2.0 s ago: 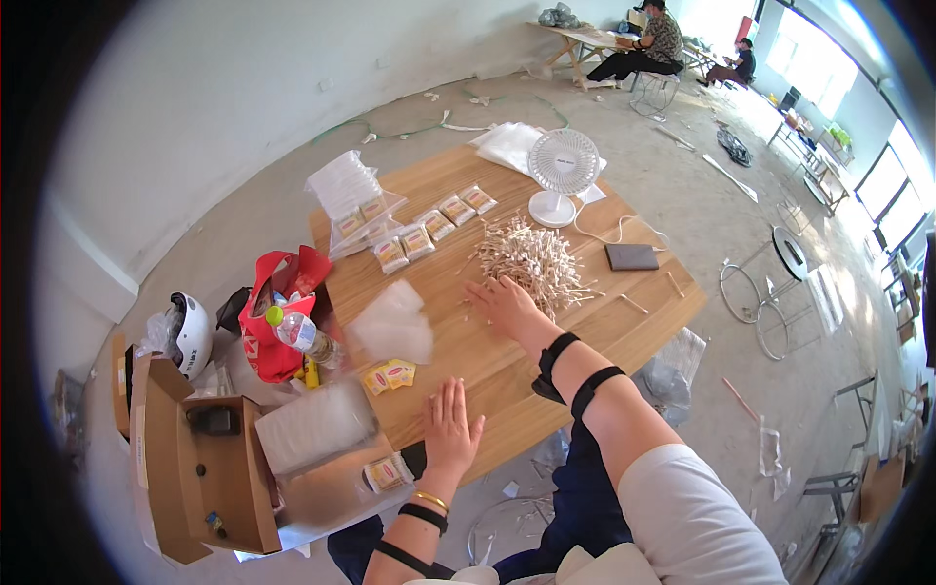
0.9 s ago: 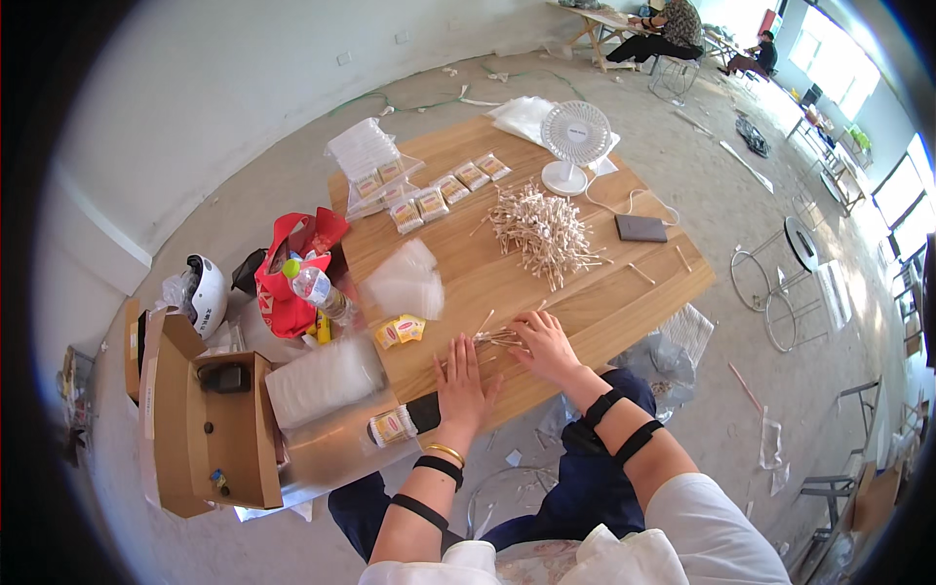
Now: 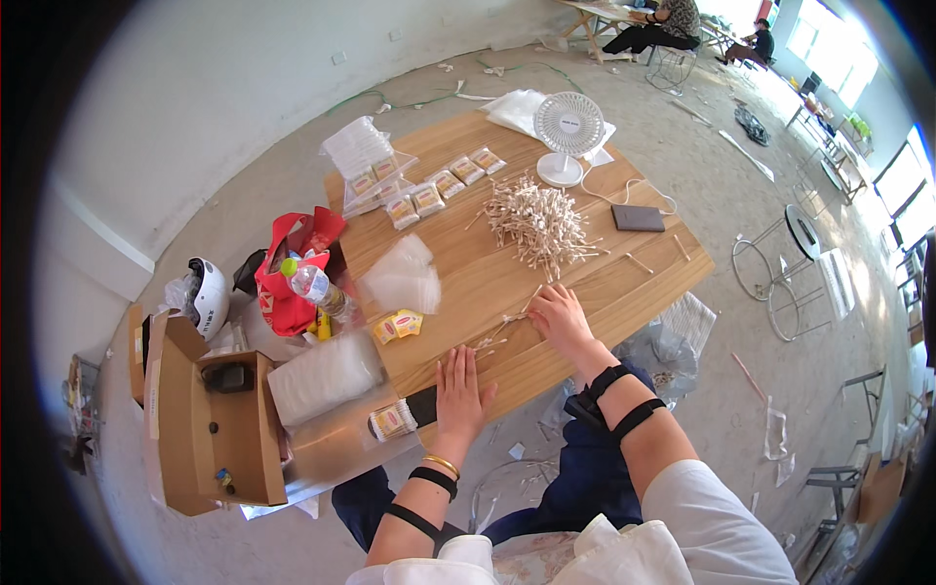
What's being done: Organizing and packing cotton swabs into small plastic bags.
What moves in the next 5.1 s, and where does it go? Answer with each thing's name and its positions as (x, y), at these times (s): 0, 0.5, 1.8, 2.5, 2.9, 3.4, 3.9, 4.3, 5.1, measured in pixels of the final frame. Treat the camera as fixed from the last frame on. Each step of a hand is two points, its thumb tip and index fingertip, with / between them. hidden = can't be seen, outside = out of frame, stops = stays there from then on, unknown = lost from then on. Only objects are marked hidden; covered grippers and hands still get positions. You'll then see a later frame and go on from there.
right hand: (532, 315)/(532, 310) (491, 334)/(491, 330) (510, 341)/(511, 334) (530, 305)/(528, 298) (521, 343)/(512, 336) (535, 321)/(535, 316) (537, 299)/(536, 271) (512, 345)/(510, 320) (492, 345)/(488, 323)

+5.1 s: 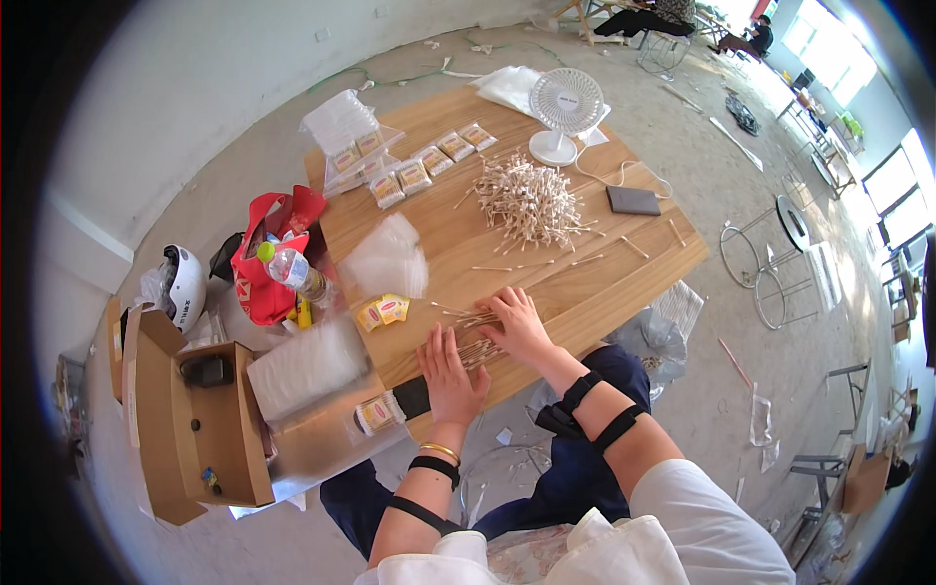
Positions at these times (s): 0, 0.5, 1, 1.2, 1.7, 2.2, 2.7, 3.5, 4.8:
left hand: (480, 369)/(449, 330) (478, 366)/(440, 326) (475, 356)/(457, 319) (474, 360)/(456, 332) (472, 356)/(464, 338) (476, 368)/(471, 346) (482, 373)/(459, 336) (503, 387)/(462, 347) (495, 385)/(459, 342)
right hand: (483, 331)/(478, 307) (472, 329)/(467, 312) (490, 329)/(486, 321) (497, 328)/(493, 321) (495, 326)/(491, 319) (494, 313)/(490, 306) (454, 333)/(447, 327) (501, 317)/(496, 311) (501, 323)/(500, 315)

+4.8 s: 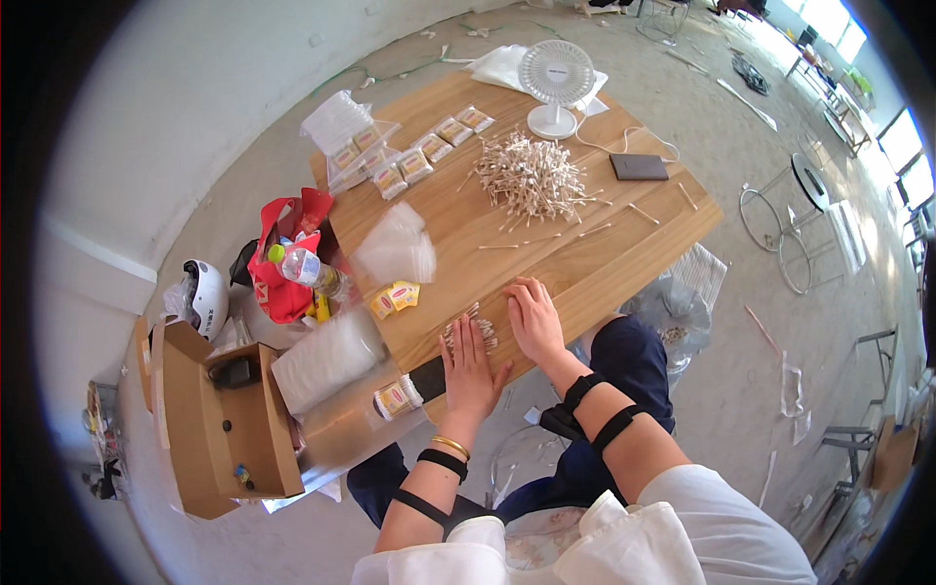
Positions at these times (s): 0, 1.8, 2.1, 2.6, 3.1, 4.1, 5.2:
left hand: (512, 363)/(472, 322) (492, 336)/(456, 299) (495, 354)/(461, 311) (495, 363)/(452, 319) (487, 355)/(442, 317) (512, 357)/(465, 320) (478, 355)/(437, 328)
right hand: (513, 300)/(511, 292) (508, 304)/(507, 293) (507, 303)/(505, 294) (473, 319)/(470, 314) (480, 307)/(475, 302) (511, 296)/(505, 285) (496, 308)/(484, 297)

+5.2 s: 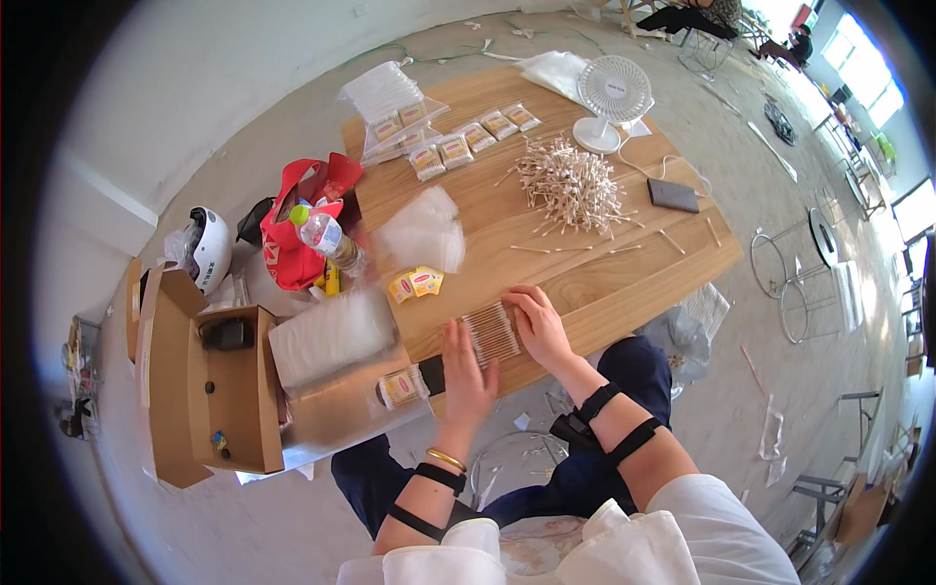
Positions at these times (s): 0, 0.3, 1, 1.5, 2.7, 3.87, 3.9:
left hand: (491, 356)/(453, 322) (521, 359)/(486, 320) (504, 367)/(470, 329) (510, 370)/(483, 333) (509, 375)/(476, 338) (500, 392)/(471, 360) (501, 390)/(473, 356)
right hand: (516, 311)/(506, 298) (500, 313)/(495, 303) (509, 327)/(504, 317) (506, 344)/(494, 327) (516, 347)/(512, 320) (507, 366)/(502, 330) (507, 361)/(502, 330)

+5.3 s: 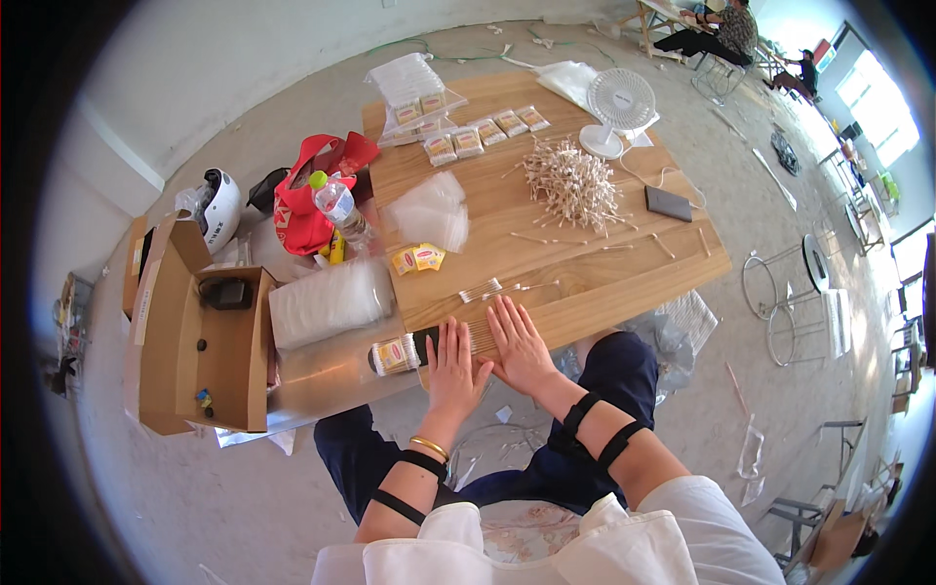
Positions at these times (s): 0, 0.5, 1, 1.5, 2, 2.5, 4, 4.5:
left hand: (492, 361)/(456, 322) (482, 378)/(464, 351) (484, 375)/(464, 345) (484, 371)/(462, 342) (486, 366)/(461, 335) (484, 359)/(459, 329) (496, 366)/(468, 325) (493, 350)/(451, 316)

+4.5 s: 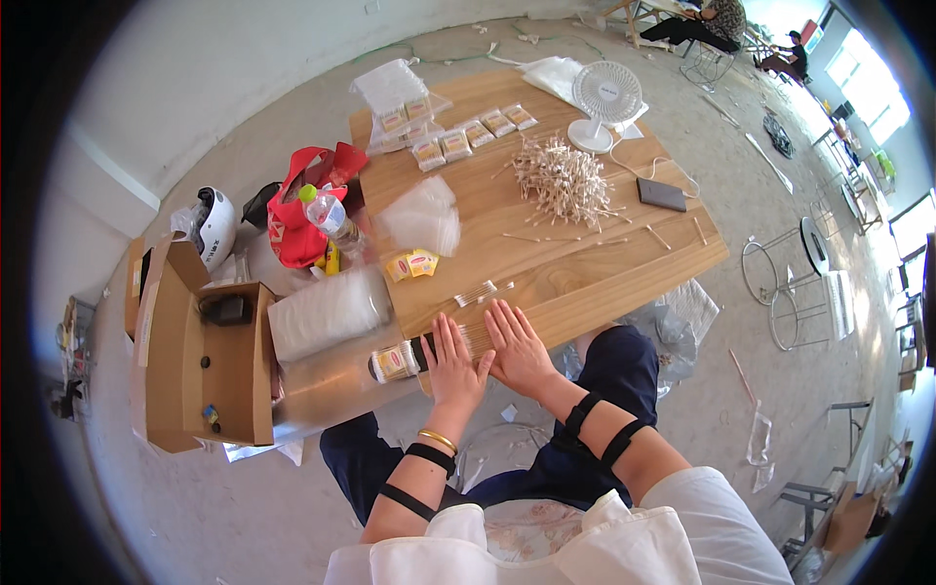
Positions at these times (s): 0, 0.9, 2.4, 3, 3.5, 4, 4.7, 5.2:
small plastic swab bag with yellow label: (393, 363) (400, 357) (395, 356) (386, 360) (405, 347) (325, 373) (289, 456) (304, 487)
small bunch of cotton swabs: (469, 339) (436, 346) (490, 319) (498, 325) stops
left hand: (492, 351)/(449, 319) (374, 337)/(394, 350) (370, 354)/(379, 357) (399, 349)/(403, 346) (413, 346)/(428, 346) (337, 364)/(343, 356) (302, 433)/(301, 398) (323, 459)/(312, 422)
right hand: (482, 359)/(491, 309) (447, 365)/(443, 324) (495, 338)/(496, 298) (406, 363)/(402, 344) (434, 360)/(421, 357) (364, 374)/(355, 369) (333, 442)/(333, 431) (346, 469)/(339, 457)

